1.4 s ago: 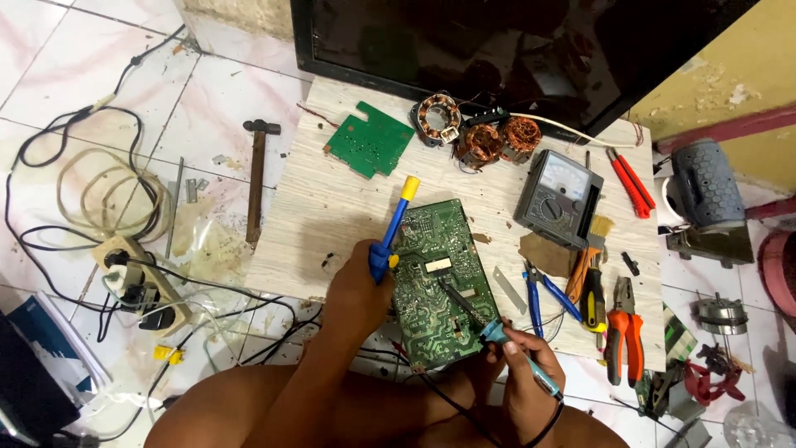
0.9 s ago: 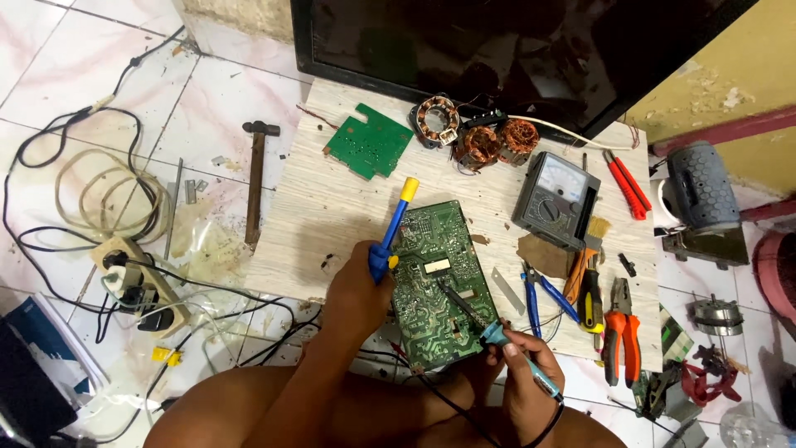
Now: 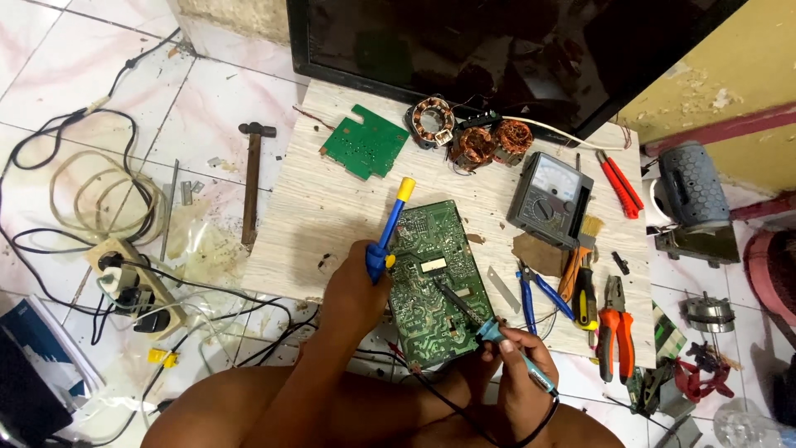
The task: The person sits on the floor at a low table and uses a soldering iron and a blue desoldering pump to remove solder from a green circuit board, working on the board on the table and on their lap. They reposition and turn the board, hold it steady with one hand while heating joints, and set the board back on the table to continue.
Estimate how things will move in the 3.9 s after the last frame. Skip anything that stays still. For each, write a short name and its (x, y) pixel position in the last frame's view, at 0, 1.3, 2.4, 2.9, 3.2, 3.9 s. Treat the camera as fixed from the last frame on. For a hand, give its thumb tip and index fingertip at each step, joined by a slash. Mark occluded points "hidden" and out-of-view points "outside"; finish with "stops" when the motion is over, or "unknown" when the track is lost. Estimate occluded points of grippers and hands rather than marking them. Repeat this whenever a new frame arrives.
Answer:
blue and yellow desoldering pump: (379, 254) (410, 195) (409, 223) stops
left hand: (383, 281)/(377, 252) (427, 199)/(423, 175) (425, 241)/(419, 200) (426, 243)/(421, 200) (429, 243)/(422, 201) (432, 243)/(427, 202)

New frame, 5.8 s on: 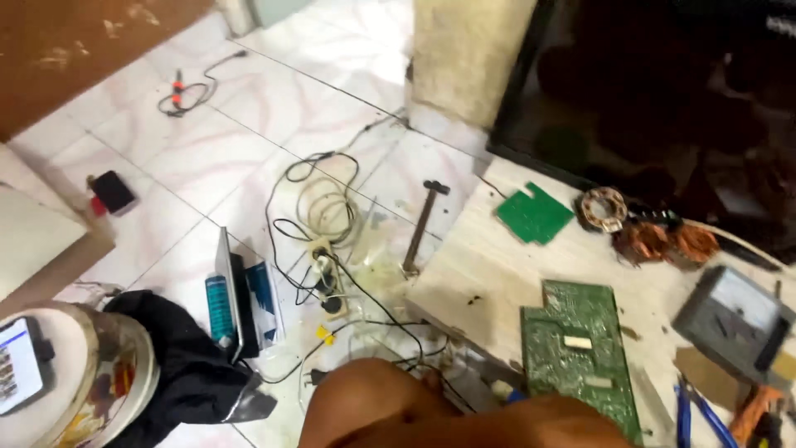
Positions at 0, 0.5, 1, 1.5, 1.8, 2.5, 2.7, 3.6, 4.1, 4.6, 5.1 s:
blue and yellow desoldering pump: (510, 396) outside (523, 267) (516, 260) (519, 265) stops
light blue soldering iron: outside outside (608, 424) (592, 419) (590, 417) (587, 414) (588, 414) (592, 420) (586, 416) stops
left hand: outside outside (547, 285)/(532, 270) (542, 271)/(532, 247) (548, 280)/(529, 250) (540, 284)/(537, 255) stops

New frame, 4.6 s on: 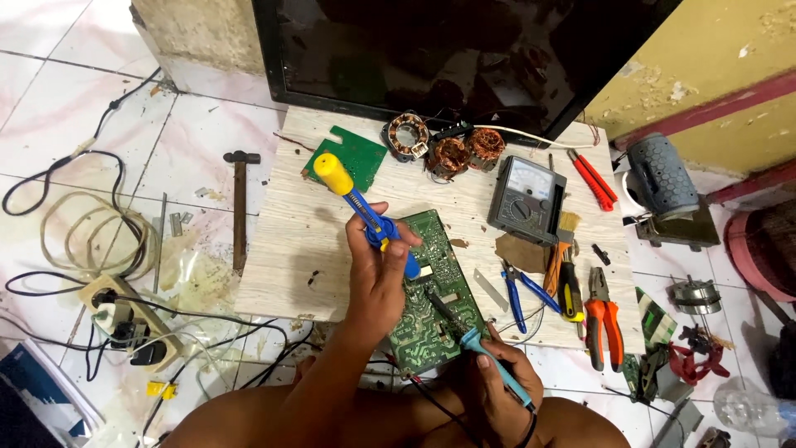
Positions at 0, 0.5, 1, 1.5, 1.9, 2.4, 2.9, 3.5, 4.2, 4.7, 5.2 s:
blue and yellow desoldering pump: (378, 228) (376, 228) (397, 216) (408, 215) (407, 217) (408, 217) (412, 220) (419, 228) (482, 392) (473, 400) (372, 221)
light blue soldering iron: (474, 341) (475, 342) (475, 341) (475, 342) (476, 343) (474, 342) (474, 342) (484, 343) (679, 362) (560, 348) (491, 332)
left hand: (397, 241)/(387, 208) (395, 241)/(384, 207) (415, 229)/(407, 195) (424, 228)/(417, 192) (423, 230)/(417, 193) (424, 231)/(418, 194) (428, 231)/(420, 194) (438, 242)/(431, 207) outside/(484, 382) outside/(469, 397) (390, 229)/(389, 206)
right hand: (480, 360)/(481, 349) (481, 360)/(483, 350) (482, 359)/(484, 351) (484, 361)/(485, 353) (484, 361)/(484, 352) (483, 361)/(484, 352) (483, 360)/(484, 351) (495, 361)/(495, 350) (710, 405)/(690, 381) (590, 369)/(573, 345) (505, 347)/(504, 335)

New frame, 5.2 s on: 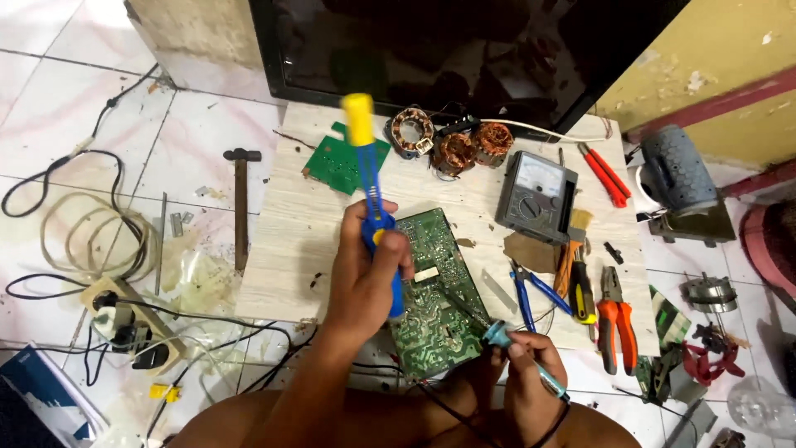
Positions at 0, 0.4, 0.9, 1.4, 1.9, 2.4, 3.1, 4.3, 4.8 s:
blue and yellow desoldering pump: (378, 227) (374, 221) (381, 229) (362, 231) (367, 230) (372, 231) (380, 235) stops
left hand: (397, 236)/(396, 210) (394, 235)/(387, 200) (398, 244)/(393, 205) (379, 244)/(370, 201) (383, 244)/(374, 202) (392, 246)/(381, 206) (401, 247)/(387, 210) stops

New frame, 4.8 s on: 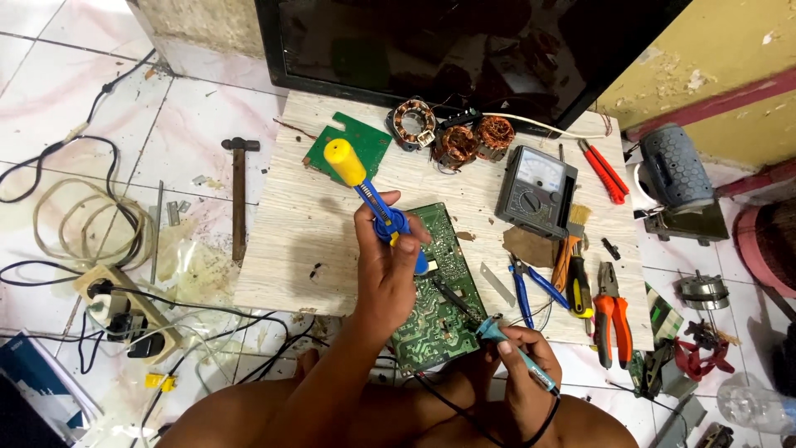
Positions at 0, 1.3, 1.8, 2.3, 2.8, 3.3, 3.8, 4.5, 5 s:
blue and yellow desoldering pump: (388, 221) (387, 219) (389, 217) (389, 218) (392, 219) (392, 218) (393, 218) (404, 223) (406, 222)
left hand: (407, 233)/(398, 197) (408, 231)/(397, 194) (409, 231)/(398, 194) (409, 230)/(399, 194) (413, 231)/(401, 196) (413, 230)/(402, 196) (414, 231)/(403, 195) (423, 234)/(412, 198) (428, 233)/(416, 199)

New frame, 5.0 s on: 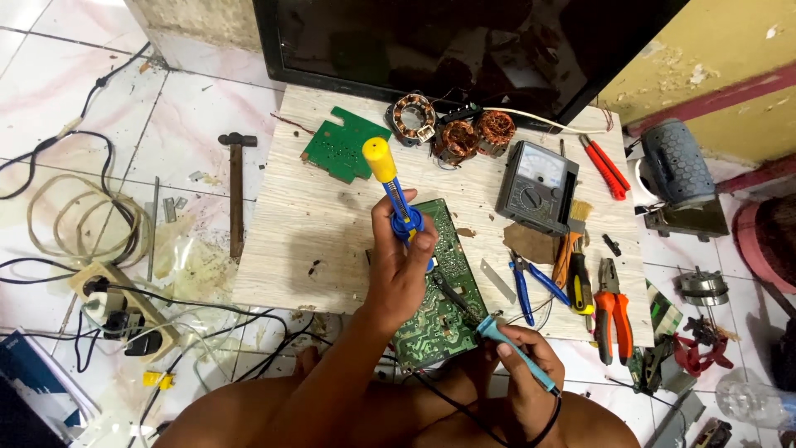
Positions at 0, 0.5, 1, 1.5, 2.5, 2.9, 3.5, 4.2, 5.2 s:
blue and yellow desoldering pump: (405, 220) (406, 221) (410, 224) (394, 222) (466, 379) (354, 226) (301, 252) (355, 377) outside
light blue soldering iron: (491, 330) (490, 328) (490, 330) (551, 330) (545, 326) (571, 316) (562, 331) outside outside
left hand: (428, 231)/(416, 196) (429, 233)/(416, 197) (432, 235)/(421, 200) (419, 237)/(409, 201) (486, 370)/(474, 384) (329, 199)/(368, 190) (221, 218)/(283, 219) (275, 338)/(351, 337) outside
right hand: (501, 351)/(501, 331) (502, 351)/(502, 330) (502, 351)/(501, 331) (570, 353)/(565, 336) (570, 344)/(558, 324) (589, 334)/(586, 331) (582, 349)/(578, 330) outside outside

